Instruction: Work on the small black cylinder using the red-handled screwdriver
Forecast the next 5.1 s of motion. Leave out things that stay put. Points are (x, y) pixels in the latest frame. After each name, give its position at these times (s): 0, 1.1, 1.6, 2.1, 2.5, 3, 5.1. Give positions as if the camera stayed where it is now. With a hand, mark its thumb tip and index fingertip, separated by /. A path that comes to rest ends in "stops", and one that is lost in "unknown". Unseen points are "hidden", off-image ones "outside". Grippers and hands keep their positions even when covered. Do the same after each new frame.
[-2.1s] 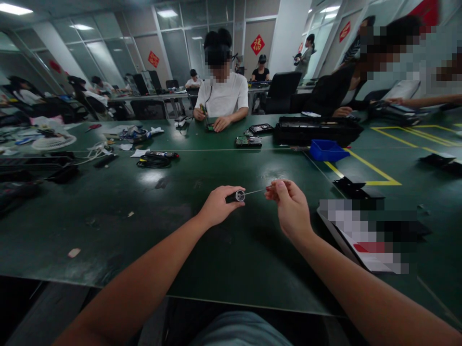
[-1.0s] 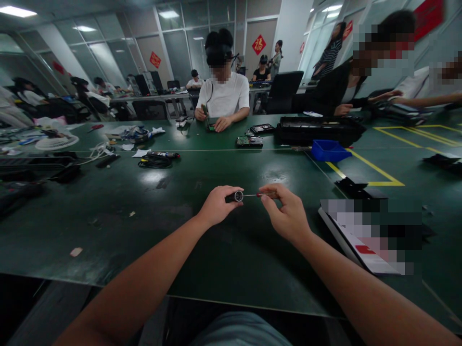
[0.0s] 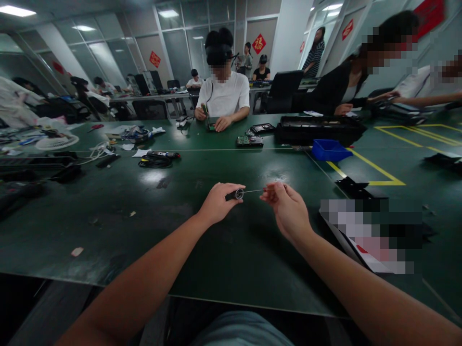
small round metal insert: (240, 194) (242, 200) (249, 203) (249, 203) (252, 203) hidden hidden
left hand: (242, 199)/(245, 188) (241, 206)/(244, 194) (239, 200)/(240, 189) (242, 193)/(238, 189) (252, 205)/(253, 199) (238, 190)/(240, 192) (66, 196)/(62, 190)
right hand: (276, 180)/(267, 186) (262, 191)/(258, 192) (264, 188)/(261, 191) (269, 185)/(265, 187) (275, 184)/(269, 183) (275, 184)/(269, 183) (268, 187)/(263, 187)

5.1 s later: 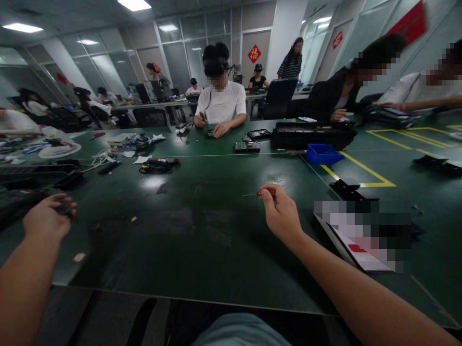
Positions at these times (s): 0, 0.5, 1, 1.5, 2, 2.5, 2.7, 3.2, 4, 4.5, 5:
red-handled screwdriver: (259, 193) (260, 193) (260, 193) (256, 196) (253, 196) (255, 194) (253, 196) (251, 199) (252, 199) (252, 200) (259, 197)
small black cylinder: (64, 208) (147, 185) (217, 188) (231, 204) (229, 198) stops
left hand: (72, 203)/(68, 197) (150, 181)/(151, 172) (218, 188)/(224, 177) (233, 208)/(239, 200) (234, 204)/(237, 193) (235, 204)/(238, 192) stops
right hand: (263, 191)/(259, 191) (263, 190)/(259, 190) (265, 190)/(260, 190) (258, 193)/(256, 193) (259, 195)/(255, 190) (260, 193)/(257, 190) (257, 192)/(258, 198) (252, 197)/(260, 207) (253, 197)/(249, 195) (255, 198)/(251, 194) (269, 184)/(265, 191)

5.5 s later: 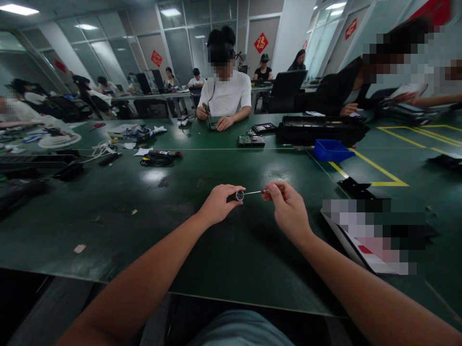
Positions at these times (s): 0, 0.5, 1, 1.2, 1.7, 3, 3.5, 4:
right hand: (270, 184)/(265, 187) (260, 190)/(268, 204) (262, 196)/(256, 195) (262, 196)/(255, 188) (263, 193)/(256, 187) (272, 184)/(267, 187) (263, 187)/(267, 198) (263, 195)/(260, 188)

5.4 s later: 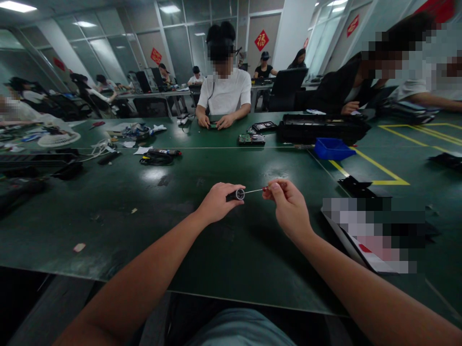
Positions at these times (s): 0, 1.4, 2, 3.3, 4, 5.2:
right hand: (272, 183)/(267, 185) (266, 188)/(263, 186) (276, 179)/(272, 185) (270, 185)/(267, 185) (270, 182)/(266, 186) (261, 192)/(259, 191)

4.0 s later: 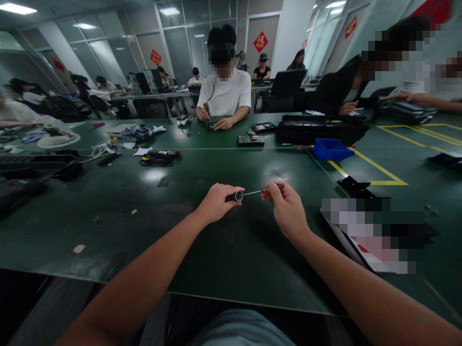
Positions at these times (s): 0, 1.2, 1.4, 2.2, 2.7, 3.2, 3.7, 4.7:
small black cylinder: (235, 197) (234, 196) (234, 196) (233, 194) (233, 196) (234, 200) (228, 186) (220, 193)
left hand: (240, 203)/(245, 191) (240, 202)/(243, 190) (240, 202)/(243, 191) (238, 199)/(242, 188) (238, 202)/(243, 191) (238, 205)/(242, 194) (233, 189)/(234, 180) (229, 180)/(229, 184)
right hand: (270, 183)/(266, 186) (260, 192)/(259, 191) (259, 195)/(256, 189) (273, 180)/(269, 187) (269, 185)/(265, 187) (262, 190)/(260, 192) (266, 187)/(264, 190) (267, 186)/(264, 189)

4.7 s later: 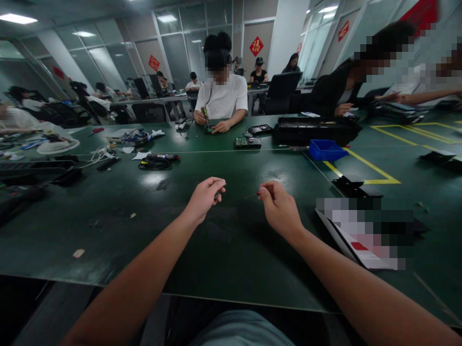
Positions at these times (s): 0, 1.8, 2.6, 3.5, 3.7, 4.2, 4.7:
small black cylinder: hidden (28, 219) (58, 197) (235, 190) (238, 204) (231, 195) (231, 194)
left hand: (225, 182)/(226, 186) (30, 215)/(28, 210) (63, 195)/(59, 189) (235, 198)/(244, 187) (233, 210)/(246, 201) (235, 200)/(238, 190) (235, 199)/(239, 188)
right hand: (262, 188)/(259, 191) (259, 189)/(257, 192) (259, 190)/(257, 192) (257, 193)/(253, 189) (255, 195)/(250, 189) (260, 187)/(257, 193) (265, 185)/(261, 185)

